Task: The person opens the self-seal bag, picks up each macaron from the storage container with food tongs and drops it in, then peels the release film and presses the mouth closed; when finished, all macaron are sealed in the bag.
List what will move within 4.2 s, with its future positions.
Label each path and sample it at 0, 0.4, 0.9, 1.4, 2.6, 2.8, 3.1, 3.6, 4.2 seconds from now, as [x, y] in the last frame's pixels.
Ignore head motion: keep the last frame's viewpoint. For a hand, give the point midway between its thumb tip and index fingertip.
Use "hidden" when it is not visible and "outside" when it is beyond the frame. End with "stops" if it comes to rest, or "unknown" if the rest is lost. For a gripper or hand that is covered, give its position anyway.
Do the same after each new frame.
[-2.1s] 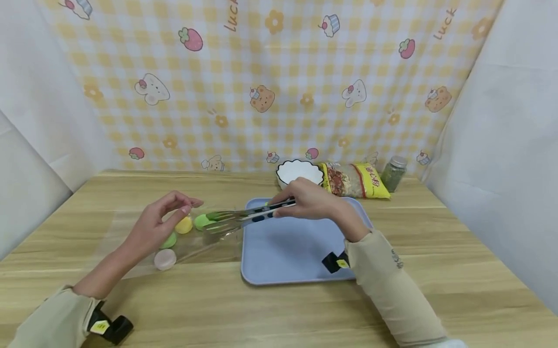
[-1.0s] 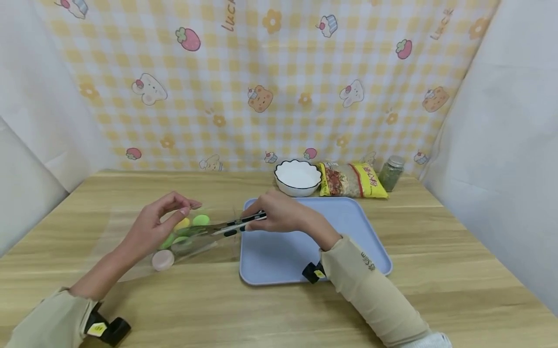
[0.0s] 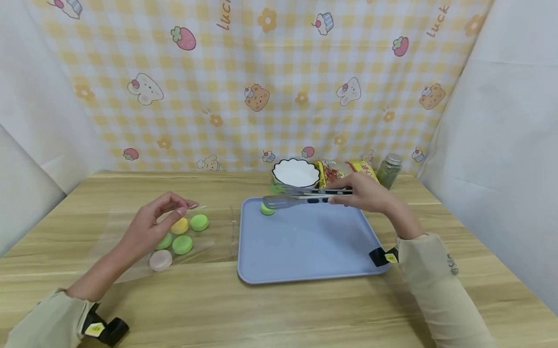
metal food tongs: [310, 197] [307, 200] [307, 200] [283, 205] [241, 223] [242, 223] [269, 213] [356, 192] [402, 198]
green macaron: [268, 209] [268, 209] [269, 205] [238, 213] [202, 236] stops
right hand: [325, 196] [322, 201] [322, 201] [298, 206] [257, 222] [259, 220] [284, 213] [373, 196] [422, 201]

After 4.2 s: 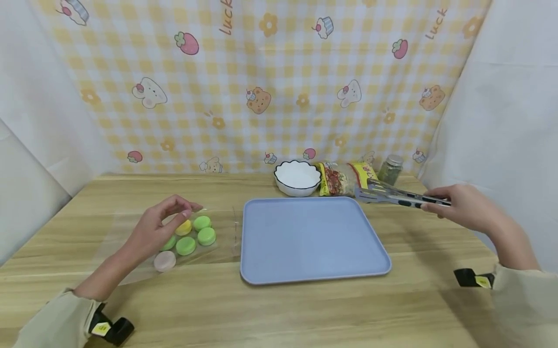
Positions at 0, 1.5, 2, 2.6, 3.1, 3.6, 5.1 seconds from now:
metal food tongs: [403, 198] [419, 228] [417, 232] stops
clear self-seal plastic bag: [171, 243] [171, 242] [171, 243] [170, 244] [171, 245] [173, 248] [186, 222]
left hand: [184, 214] [186, 216] [188, 216] [190, 221] [195, 225] [203, 211] [93, 171]
right hand: [423, 201] [430, 239] unknown

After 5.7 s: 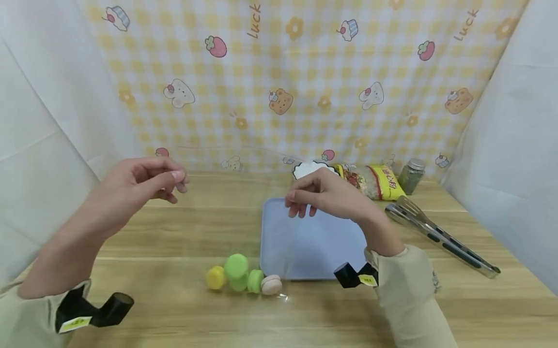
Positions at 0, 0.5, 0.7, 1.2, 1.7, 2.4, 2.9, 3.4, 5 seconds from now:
clear self-seal plastic bag: [234, 224] [238, 231] [239, 232] [236, 240] [235, 242] [237, 240] [237, 238] [234, 239] [229, 233]
left hand: [181, 179] [197, 182] [206, 184] [214, 209] [210, 224] [215, 218] [217, 216] [215, 213] [171, 182]
right hand: [286, 204] [306, 173] [276, 182] [212, 198] [218, 213] [229, 205] [231, 200] [232, 195] [370, 130]

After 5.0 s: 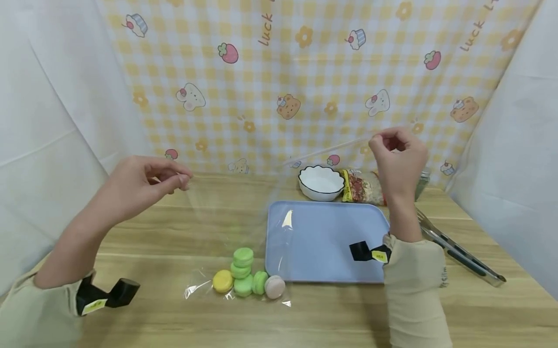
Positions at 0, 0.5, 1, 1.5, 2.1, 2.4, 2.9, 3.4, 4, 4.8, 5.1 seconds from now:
thin clear release film strip: [330, 150] [353, 148] [444, 158] [463, 216] hidden hidden hidden [441, 273] stops
left hand: [183, 182] [179, 179] [174, 178] [176, 179] [175, 180] [176, 180] [178, 180] [178, 181] [165, 181] [149, 191] [143, 193]
right hand: [376, 136] [409, 134] [477, 138] [467, 206] [411, 221] [411, 219] [323, 188] [268, 180] [285, 182] [297, 187] [297, 189]

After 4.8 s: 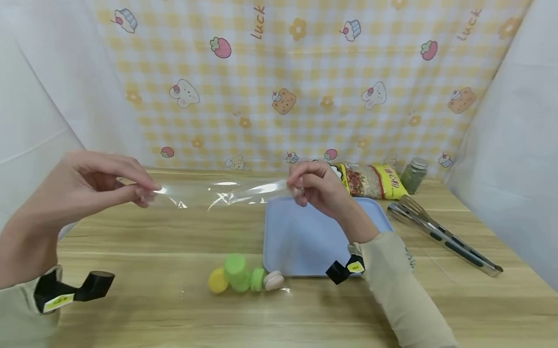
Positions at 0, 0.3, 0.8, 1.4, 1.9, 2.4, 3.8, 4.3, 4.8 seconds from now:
clear self-seal plastic bag: [228, 235] [225, 235] [223, 239] [222, 234] [223, 234] [228, 225] [202, 237] [201, 232] [193, 254]
left hand: [142, 190] [136, 193] [129, 200] [129, 193] [131, 193] unknown
right hand: [292, 182] [292, 184] [293, 185] [294, 187] [295, 189] [293, 186] [208, 207] [265, 215] [254, 201]

